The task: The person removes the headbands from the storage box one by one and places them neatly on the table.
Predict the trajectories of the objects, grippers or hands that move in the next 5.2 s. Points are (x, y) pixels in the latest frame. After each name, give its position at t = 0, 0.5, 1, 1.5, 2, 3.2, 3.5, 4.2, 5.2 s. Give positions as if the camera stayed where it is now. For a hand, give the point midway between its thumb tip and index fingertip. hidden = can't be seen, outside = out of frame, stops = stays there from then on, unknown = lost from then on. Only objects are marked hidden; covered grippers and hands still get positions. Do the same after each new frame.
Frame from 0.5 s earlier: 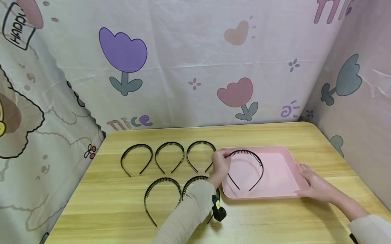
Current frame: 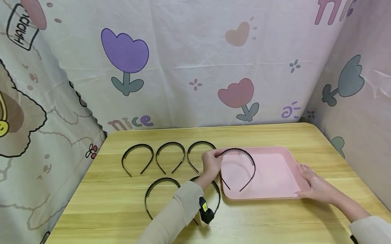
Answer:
black toothed headband: (238, 167) (226, 167) (213, 171) (202, 175) (192, 176) (155, 183) (147, 186) (126, 195) (120, 201)
left hand: (220, 154) (207, 155) (196, 159) (185, 163) (174, 165) (137, 172) (127, 175) (103, 186) (98, 194)

